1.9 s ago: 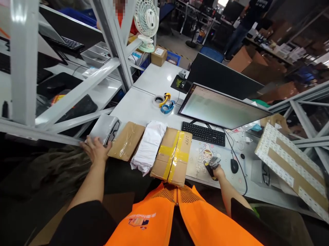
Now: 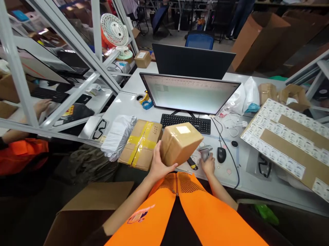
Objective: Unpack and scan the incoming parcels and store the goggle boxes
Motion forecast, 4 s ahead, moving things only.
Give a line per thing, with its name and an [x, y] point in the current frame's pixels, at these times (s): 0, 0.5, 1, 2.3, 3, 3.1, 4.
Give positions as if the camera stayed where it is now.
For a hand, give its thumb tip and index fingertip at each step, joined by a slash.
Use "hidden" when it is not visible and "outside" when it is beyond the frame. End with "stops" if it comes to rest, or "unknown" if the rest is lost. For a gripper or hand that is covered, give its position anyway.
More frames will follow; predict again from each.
small brown cardboard box: [180, 143] [175, 157] [174, 162] [174, 163] [168, 153] stops
grey barcode scanner: [205, 152] [212, 146] [185, 144] [181, 133] [206, 142] [204, 147] [204, 147]
black and yellow utility knife: [192, 163] [192, 163] [192, 163] [192, 163] [192, 163] [192, 163] [188, 157]
left hand: [176, 161]/[159, 140] [169, 170]/[177, 162] [166, 174]/[176, 167] [166, 177]/[175, 167] [169, 163]/[161, 149] [170, 159]/[162, 147] [168, 158]/[159, 144]
right hand: [202, 158]/[212, 154] [209, 148]/[210, 150] [183, 149]/[189, 148] [183, 137]/[188, 140] [205, 141]/[211, 137] [203, 137]/[206, 131] [185, 159]/[186, 151]

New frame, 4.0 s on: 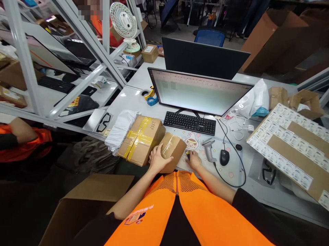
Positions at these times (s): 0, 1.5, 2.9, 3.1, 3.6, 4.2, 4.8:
small brown cardboard box: [171, 150] [183, 149] [175, 155] [172, 156] [180, 155] stops
black and yellow utility knife: [189, 157] [213, 167] [191, 155] [181, 150] [229, 161] [202, 156] [204, 163]
left hand: [171, 157]/[162, 143] [182, 150]/[181, 139] [171, 160]/[163, 146] [171, 161]/[164, 148] [169, 160]/[164, 147] [179, 151]/[184, 148] [181, 152]/[186, 148]
right hand: [187, 159]/[189, 151] [206, 155]/[208, 162] [182, 153]/[182, 151] [167, 153]/[167, 152] [208, 158]/[208, 159] [199, 154]/[196, 148] [185, 164]/[183, 162]

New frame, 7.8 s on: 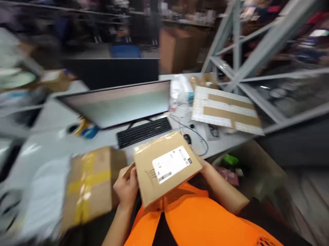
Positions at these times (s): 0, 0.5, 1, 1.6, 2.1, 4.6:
small brown cardboard box: [166, 165] outside hidden hidden hidden hidden
grey barcode scanner: [175, 139] [175, 139] [175, 139] [174, 139] [174, 137] [169, 144]
blue goggle box: hidden [169, 158] [155, 157] [153, 155] [144, 154] outside
left hand: [134, 167]/[134, 166] [179, 155]/[176, 142] [157, 165]/[148, 149] [151, 171]/[139, 155] [137, 159]/[148, 156] outside

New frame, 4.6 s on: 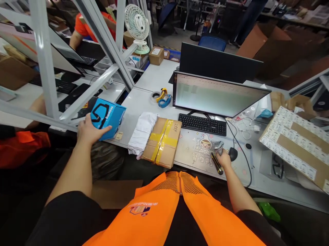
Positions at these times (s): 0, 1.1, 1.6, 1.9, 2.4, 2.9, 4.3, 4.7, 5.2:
grey barcode scanner: [219, 148] [215, 147] [215, 149] [215, 150] [214, 150] [212, 149] [219, 150] [229, 152] [232, 145]
blue goggle box: [107, 118] [103, 117] [93, 119] [98, 116] [101, 119] [91, 118] [104, 117] stops
white plastic mailer bag: [142, 134] [142, 134] [142, 134] [142, 134] [142, 134] [142, 134] [176, 132] [205, 144] [195, 155]
left hand: [112, 127]/[89, 114] [108, 119]/[89, 116] [107, 129]/[89, 125] [103, 129]/[81, 123] [111, 131]/[86, 129] [103, 131]/[83, 135] [175, 146]/[175, 136] [200, 159]/[204, 146] [193, 171]/[197, 166]
right hand: [216, 152]/[220, 150] [212, 136]/[214, 132] unknown

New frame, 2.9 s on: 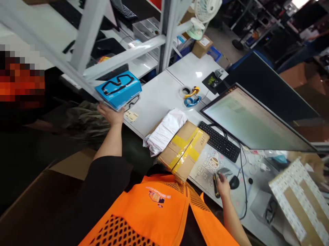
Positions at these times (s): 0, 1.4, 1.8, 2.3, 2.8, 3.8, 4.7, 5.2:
grey barcode scanner: [224, 174] [228, 177] [238, 183] [256, 186] [232, 187] [250, 190] stops
black and yellow utility knife: [216, 186] [216, 186] [216, 186] [216, 186] [216, 186] [216, 186] [217, 184] [220, 180]
blue goggle box: [119, 90] [134, 96] stops
white plastic mailer bag: [166, 131] [210, 150] [224, 170] [203, 171] [199, 169] [204, 166] [206, 169] [207, 167]
left hand: [125, 108]/[102, 103] [212, 171]/[210, 156] [217, 184]/[226, 174] [199, 189]/[203, 185] [197, 187]/[200, 181] [200, 168]/[199, 162] [203, 170]/[204, 166] [199, 187]/[196, 167]
right hand: [218, 177]/[218, 174] [223, 184]/[229, 179] [232, 187]/[232, 184] [250, 190]/[247, 191] [228, 192]/[227, 187] [234, 165]/[235, 159] [218, 188]/[218, 179] [223, 185]/[220, 177]

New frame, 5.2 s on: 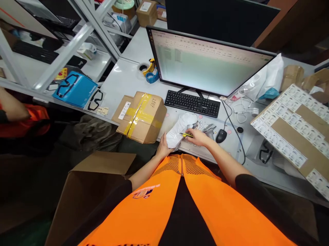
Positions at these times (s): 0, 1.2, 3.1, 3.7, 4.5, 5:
black and yellow utility knife: [189, 135] [199, 134] hidden [197, 139] stops
white plastic mailer bag: [180, 131] [180, 131] [179, 131] [173, 138] [176, 145] [295, 214]
white and red goggle box: hidden hidden [181, 130] [175, 142] [167, 145] hidden
left hand: [173, 148]/[165, 132] [173, 133]/[171, 125] [179, 124]/[178, 117] [173, 135]/[170, 131] [165, 156]/[173, 135] unknown
right hand: [187, 138]/[185, 133] [198, 136]/[200, 133] [187, 128]/[192, 120] [181, 134]/[183, 135] [181, 140]/[182, 139] [278, 206]/[276, 207]

